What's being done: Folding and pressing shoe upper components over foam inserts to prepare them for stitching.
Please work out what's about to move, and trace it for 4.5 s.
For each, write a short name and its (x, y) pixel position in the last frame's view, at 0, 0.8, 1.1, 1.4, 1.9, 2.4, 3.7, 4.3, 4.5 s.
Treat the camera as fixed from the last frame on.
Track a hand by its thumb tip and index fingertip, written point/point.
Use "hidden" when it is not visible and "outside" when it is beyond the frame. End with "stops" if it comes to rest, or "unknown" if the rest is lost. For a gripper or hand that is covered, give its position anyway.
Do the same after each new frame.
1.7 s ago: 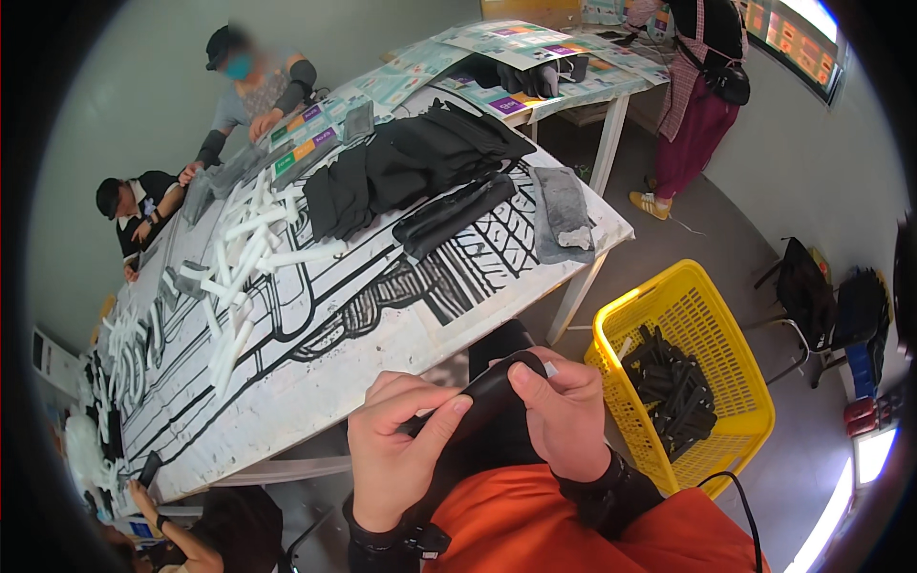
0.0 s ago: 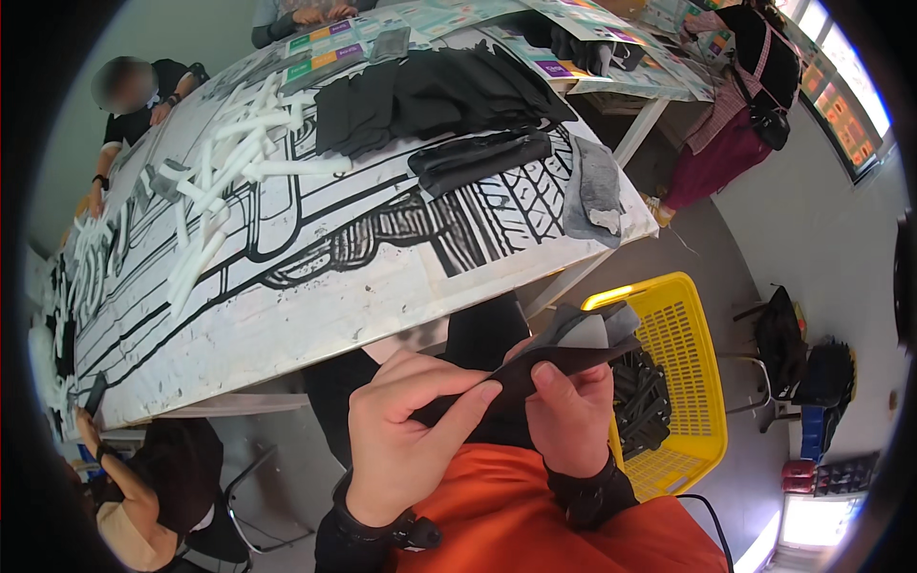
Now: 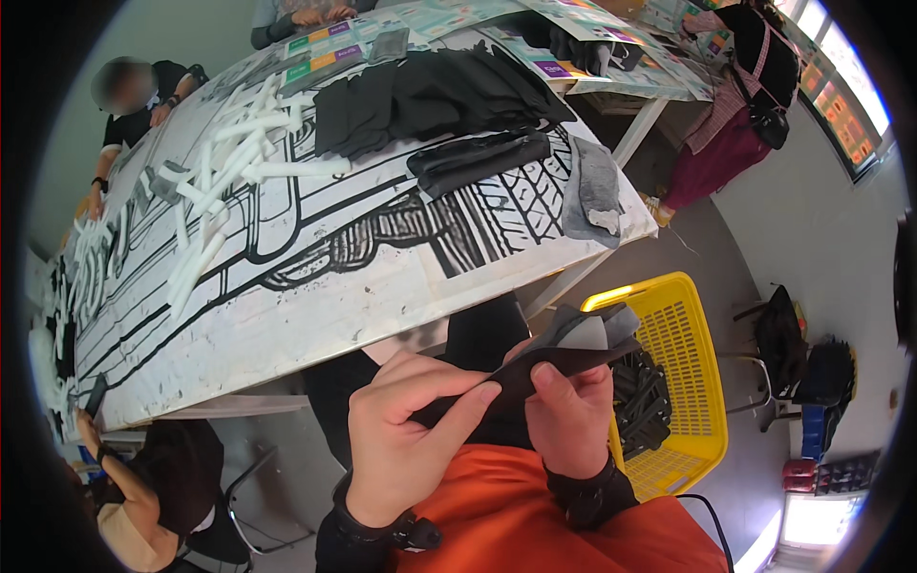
black and grey shoe upper piece with foam insert: (530, 365) (535, 366) (536, 367) (537, 370) (543, 392) (564, 392) (548, 375) (543, 385) (543, 376)
left hand: (487, 396)/(481, 378) (505, 384)/(494, 368) (504, 386)/(493, 376) (508, 385)/(497, 376) (502, 391)/(520, 339) (525, 400)/(546, 387) (526, 384)/(522, 367) (528, 385)/(521, 376) (530, 385)/(524, 361)
right hand: (537, 374)/(533, 350) (549, 376)/(551, 338) (557, 365)/(559, 344) (558, 364)/(561, 345) (548, 417)/(543, 388) (541, 426)/(537, 389) (572, 357)/(569, 322) (567, 341)/(568, 333) (558, 340)/(562, 313)

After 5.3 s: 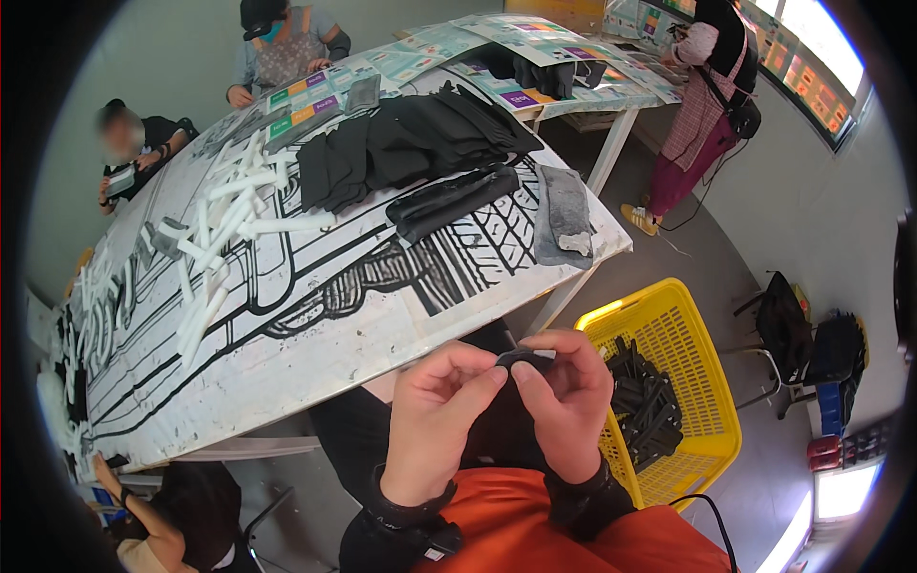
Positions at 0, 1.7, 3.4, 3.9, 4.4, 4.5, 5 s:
black and grey shoe upper piece with foam insert: (512, 384) (471, 359) hidden hidden hidden hidden hidden
black and grey shoe upper piece with foam insert: hidden (147, 346) (128, 342) (115, 317) (205, 302) (222, 290) (220, 305)
left hand: (503, 377)/(499, 361) (452, 328)/(445, 356) (177, 353)/(144, 327) (144, 332)/(136, 323) (270, 356)/(267, 335) (281, 363)/(273, 338) (277, 385)/(266, 353)
right hand: (517, 363)/(524, 356) (467, 358)/(490, 378) unknown

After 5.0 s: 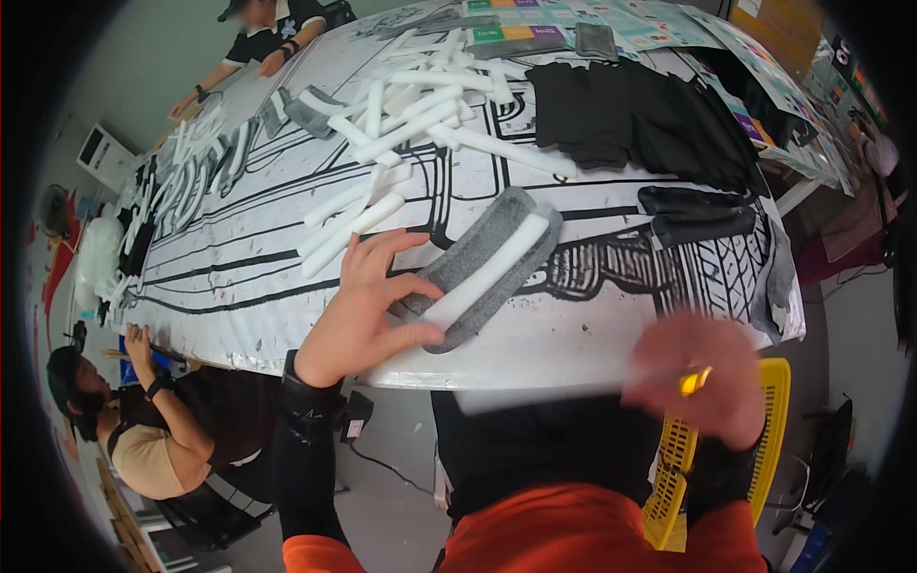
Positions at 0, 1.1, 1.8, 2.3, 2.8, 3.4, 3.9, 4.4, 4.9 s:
black and grey shoe upper piece with foam insert: (480, 269) (544, 361) (533, 372) (538, 378) (535, 394) (536, 374) (597, 382) (697, 469) (704, 473)
left hand: (441, 350)/(435, 304) (491, 409)/(510, 378) (544, 410)/(557, 391) (540, 393)/(550, 372) (542, 396)/(550, 375) (545, 384)/(552, 344) (551, 377)/(545, 355) (613, 462)/(611, 452) (650, 474)/(649, 456)
right hand: (626, 382)/(646, 364) (598, 407)/(590, 377) (587, 362)/(616, 352) (592, 362)/(624, 352) (598, 364)/(633, 347) (593, 354)/(630, 340) (600, 395)/(633, 376) (683, 434)/(719, 423) (665, 464)/(677, 425)

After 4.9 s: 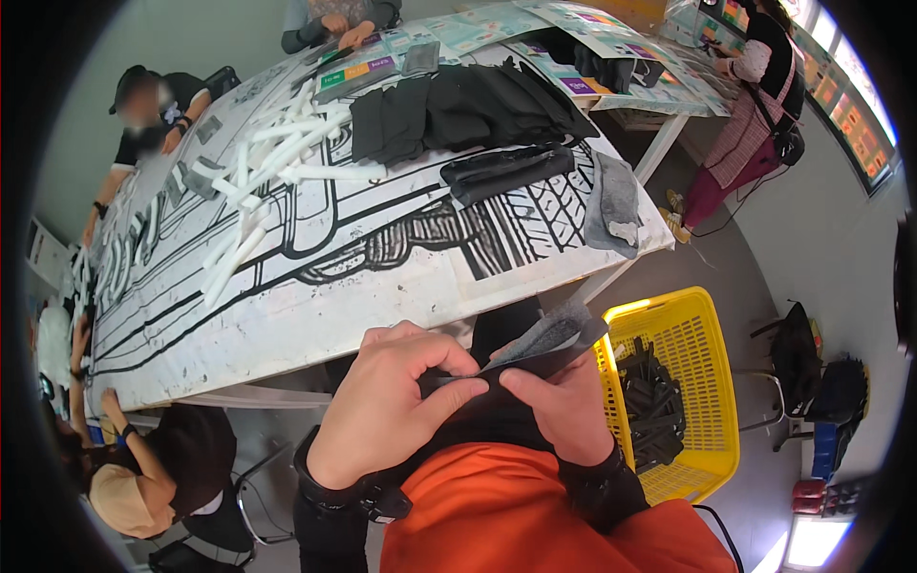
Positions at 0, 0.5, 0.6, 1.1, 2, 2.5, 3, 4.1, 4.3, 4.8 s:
black and grey shoe upper piece with foam insert: (499, 370) (493, 370) (493, 370) (505, 369) (514, 373) (535, 359) (546, 358) (491, 317) (528, 360) (553, 350)
left hand: (476, 393)/(466, 375) (472, 394)/(458, 379) (472, 394)/(458, 379) (474, 388)/(467, 374) (481, 383)/(469, 374) (514, 375)/(499, 360) (534, 370)/(529, 351) (476, 362)/(493, 346) (482, 406)/(489, 385) (519, 371)/(512, 361)
right hand: (499, 386)/(502, 348) (503, 370)/(507, 350) (502, 378)/(511, 349) (524, 371)/(529, 338) (537, 364)/(541, 344) (551, 353)/(558, 331) (557, 362)/(565, 331) (488, 439)/(466, 433) (545, 377)/(553, 317) (559, 359)/(566, 333)

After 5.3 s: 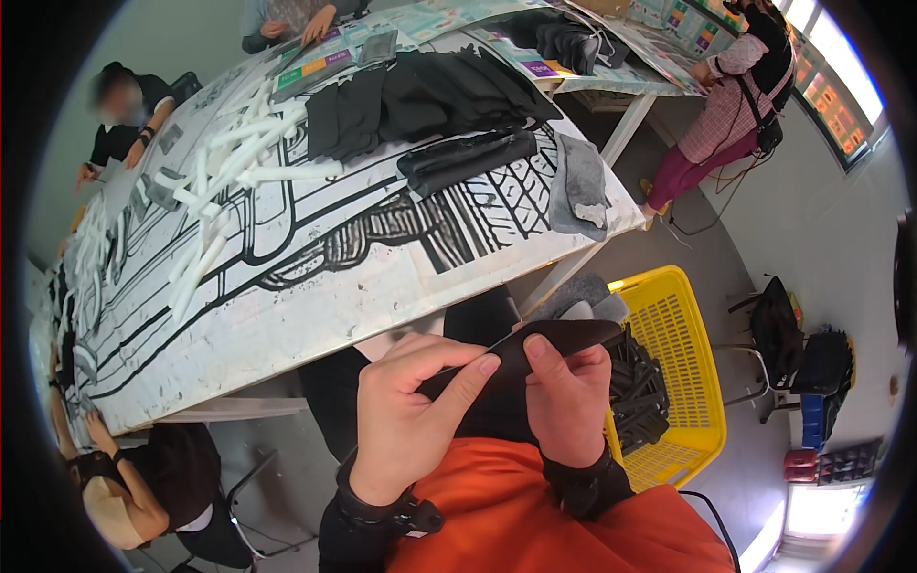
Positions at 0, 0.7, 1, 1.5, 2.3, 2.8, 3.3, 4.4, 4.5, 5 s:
black and grey shoe upper piece with foam insert: (519, 347) (464, 372) (507, 351) (506, 360) (507, 354) (507, 358) (515, 364) (514, 378) stops
left hand: (487, 366)/(481, 355) (441, 377)/(432, 363) (474, 370)/(465, 355) (479, 380)/(467, 367) (484, 368)/(476, 355) (488, 372)/(484, 356) (494, 377)/(489, 363) (490, 381)/(491, 369) (489, 379)/(488, 370) (501, 383)/(499, 370)
right hand: (528, 348)/(528, 329) (471, 379)/(464, 336) (521, 361)/(523, 324) (527, 364)/(532, 334) (514, 354)/(519, 329) (525, 360)/(523, 332) (534, 358)/(532, 339) (511, 386)/(513, 367) (509, 387)/(512, 368) (512, 370)/(521, 364)

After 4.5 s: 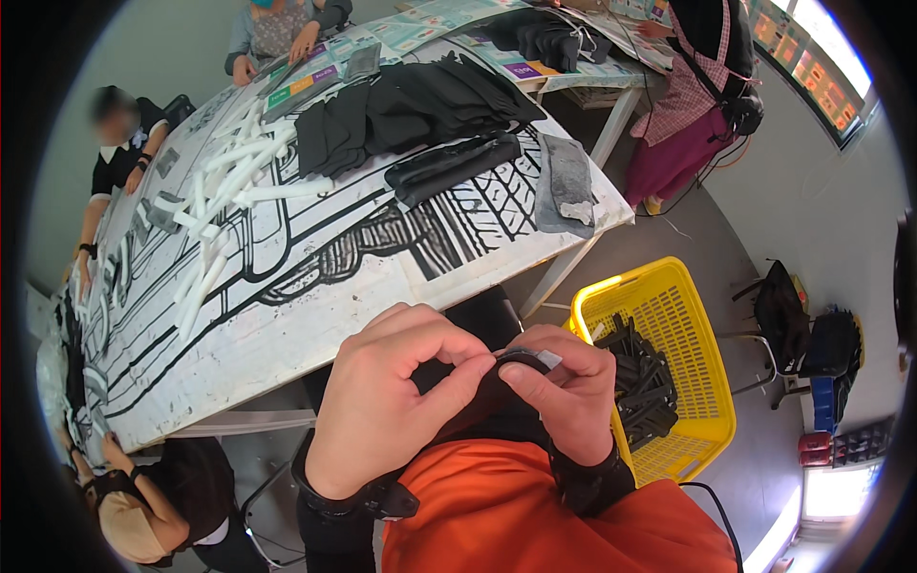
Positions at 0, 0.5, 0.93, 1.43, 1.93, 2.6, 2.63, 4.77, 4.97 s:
black and grey shoe upper piece with foam insert: (502, 365) (506, 366) (497, 372) (484, 399) (479, 383) (465, 373) (464, 372) hidden hidden
left hand: (476, 366)/(475, 357) (490, 371)/(489, 358) (495, 360)/(490, 344) (481, 330)/(491, 335) (435, 311)/(459, 298) (426, 309)/(429, 351) (426, 306)/(428, 348) (179, 245)/(155, 224) (180, 222)/(169, 204)
right hand: (500, 375)/(501, 356) (502, 358)/(509, 351) (500, 341)/(503, 328) (468, 386)/(489, 378) (466, 367)/(489, 363) (453, 365)/(477, 357) (452, 364)/(477, 355) unknown

